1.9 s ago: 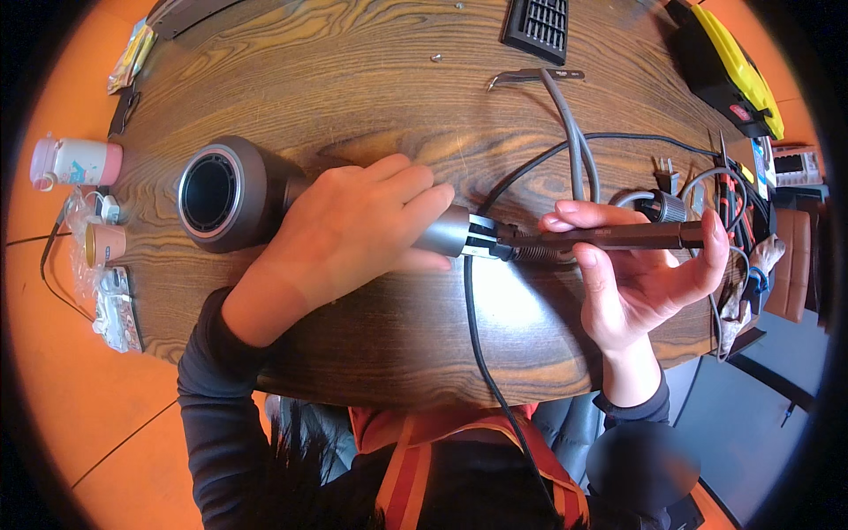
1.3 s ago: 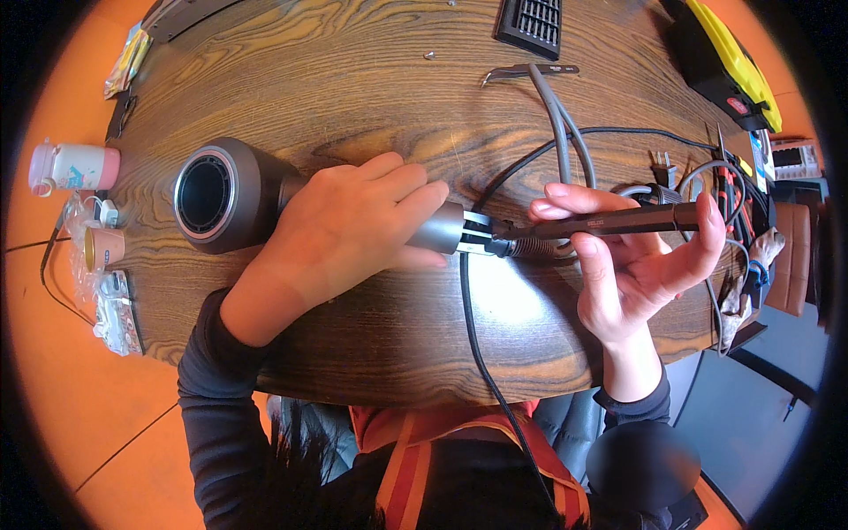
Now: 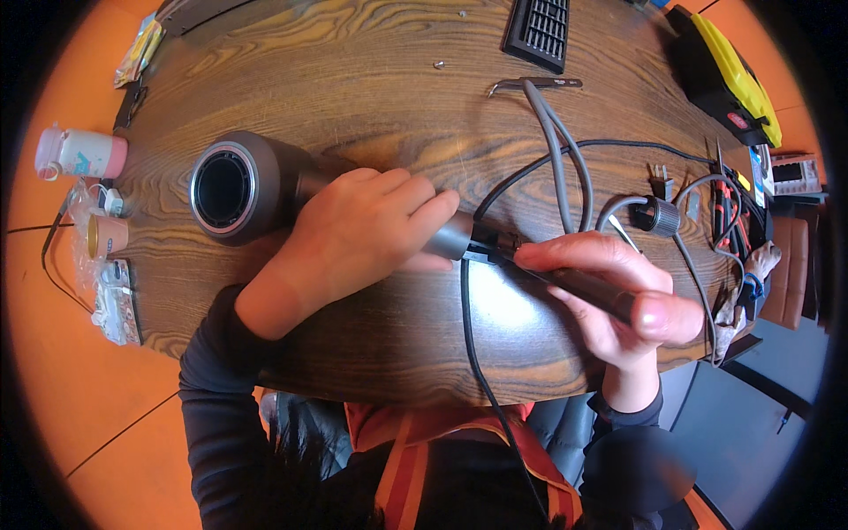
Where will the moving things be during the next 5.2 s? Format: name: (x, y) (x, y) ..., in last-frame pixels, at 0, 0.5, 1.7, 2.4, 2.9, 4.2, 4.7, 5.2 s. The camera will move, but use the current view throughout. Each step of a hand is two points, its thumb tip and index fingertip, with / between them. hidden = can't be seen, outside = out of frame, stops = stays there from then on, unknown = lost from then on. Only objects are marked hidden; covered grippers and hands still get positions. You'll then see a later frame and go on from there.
gray hair dryer with cord: (307, 199) (304, 200) (296, 201) (297, 175) (273, 154) (243, 192) stops
slim gray precision screwdriver: (583, 285) (659, 223) (749, 280) (640, 131) (608, 110) stops
perforated cylindrical filter cover: (655, 216) (655, 216) (655, 216) (655, 216) (655, 216) (734, 191) (677, 229) (476, 164)
left hand: (434, 257)/(444, 200) (431, 247)/(437, 183) (412, 261)/(401, 264) (406, 195)/(399, 160) (364, 173)/(353, 133) (601, 255)/(645, 184) (673, 226)/(653, 169) (514, 181)/(516, 102)
right hand: (541, 303)/(533, 237) (643, 230)/(753, 201) (754, 289)/(804, 315) (645, 147)/(644, 120) (661, 144)/(662, 112) (731, 178)/(737, 165) (765, 208)/(771, 197) (737, 228)/(749, 191)

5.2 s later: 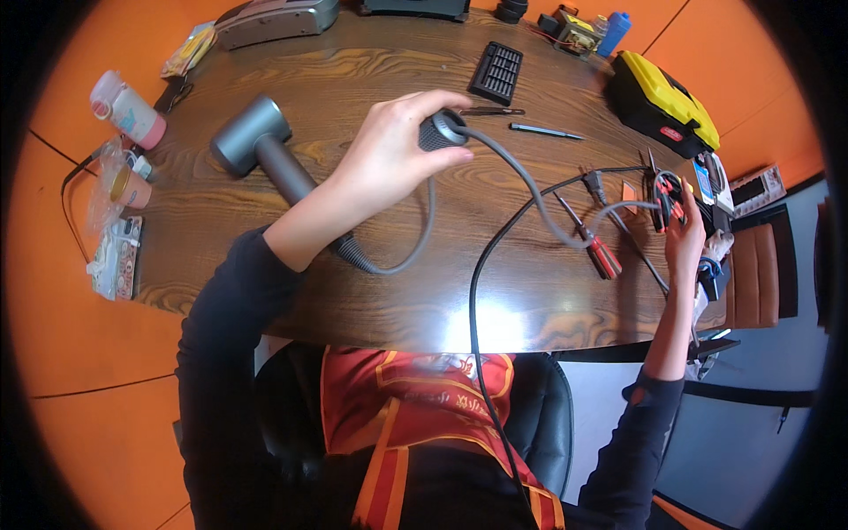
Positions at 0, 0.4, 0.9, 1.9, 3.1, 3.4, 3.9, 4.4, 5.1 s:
gray hair dryer with cord: (276, 162) (276, 162) (276, 162) (276, 162) (309, 164) (309, 167) (302, 185) (309, 197) (315, 191)
perforated cylindrical filter cover: (441, 130) (481, 166) (456, 155) (448, 208) (440, 211) (441, 209) (471, 223) (476, 250) (466, 256)
left hand: (467, 154)/(468, 107) (494, 198)/(509, 120) (468, 179)/(480, 138) (437, 238)/(478, 174) (394, 218)/(408, 176) (403, 222)/(413, 175) (396, 212)/(407, 187) (413, 236)/(403, 241) (402, 242)/(421, 224)
right hand: (679, 216)/(683, 181) (520, 225)/(520, 199) (746, 260)/(725, 237) (463, 241)/(478, 185) (444, 246)/(457, 197) (455, 241)/(456, 194) (461, 256)/(474, 204) (453, 269)/(462, 226) (450, 268)/(455, 231)

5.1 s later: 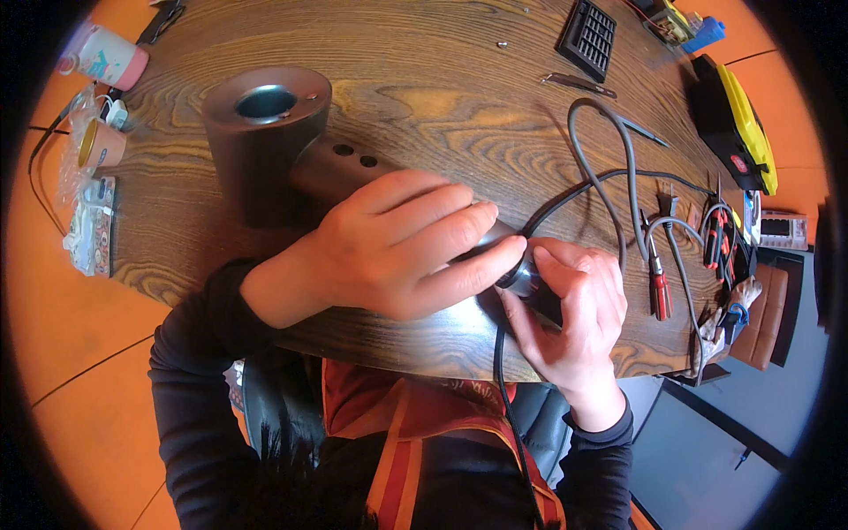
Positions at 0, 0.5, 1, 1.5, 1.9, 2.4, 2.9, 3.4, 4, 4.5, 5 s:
gray hair dryer with cord: (344, 175) (336, 175) (344, 160) (344, 162) (344, 161) (340, 165) (342, 166) (332, 151) (311, 145) stops
perforated cylindrical filter cover: (546, 294) (533, 268) (530, 262) (523, 267) (556, 267) (523, 264) (520, 268) (534, 266) (544, 298) (548, 299) (552, 283)
left hand: (462, 252)/(496, 238) (488, 242)/(502, 216) (466, 208)/(461, 202) (467, 212)/(459, 210) (469, 228)/(465, 189) (471, 228)/(465, 200) (463, 225)/(458, 213) (454, 239)/(465, 183) (439, 217)/(445, 166) (441, 215)/(451, 170) (455, 210)/(460, 164)
right hand: (510, 285)/(535, 253) (523, 265)/(539, 237) (502, 266)/(523, 230) (491, 273)/(516, 223) (517, 301)/(561, 223) (492, 299)/(525, 220) (492, 298)/(528, 232) (501, 298)/(536, 242) (510, 311)/(533, 235) (494, 280)/(524, 218) (505, 265)/(527, 196)

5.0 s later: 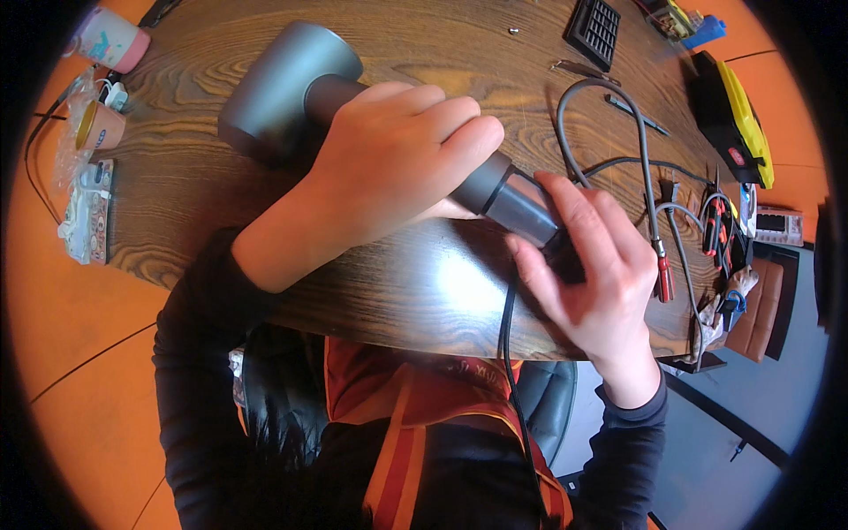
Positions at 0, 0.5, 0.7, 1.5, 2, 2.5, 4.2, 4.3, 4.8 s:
gray hair dryer with cord: (338, 113) (344, 114) (351, 120) (350, 124) (355, 84) (367, 205) (413, 130) (413, 128) (388, 139)
perforated cylindrical filter cover: (567, 257) (566, 249) (518, 232) (488, 208) (446, 91) (424, 273) (578, 143) (577, 143) (546, 162)
left hand: (469, 186)/(478, 140) (463, 198)/(475, 144) (464, 208)/(473, 162) (457, 213)/(468, 157) (437, 122)/(408, 56) (421, 275)/(422, 219) (544, 183)/(506, 100) (537, 178)/(508, 101) (491, 176)/(504, 111)
right hand: (520, 240)/(544, 171) (533, 274)/(572, 208) (492, 257)/(519, 194) (633, 183)/(644, 155) (460, 257)/(426, 191) (496, 152)/(524, 136) (630, 220)/(627, 193) (627, 233)/(622, 212) (577, 143)/(582, 139)

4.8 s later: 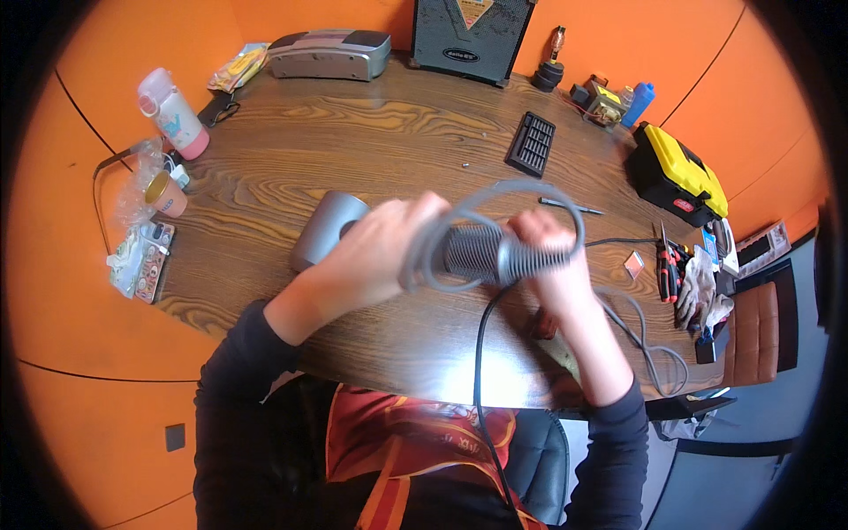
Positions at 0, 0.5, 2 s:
perforated cylindrical filter cover: (474, 252) (491, 259) (499, 276)
left hand: (442, 267)/(442, 224) (433, 257)/(423, 226) (387, 273)/(387, 235)
right hand: (507, 238)/(512, 235) (489, 329)/(475, 296) (444, 349)/(434, 283)

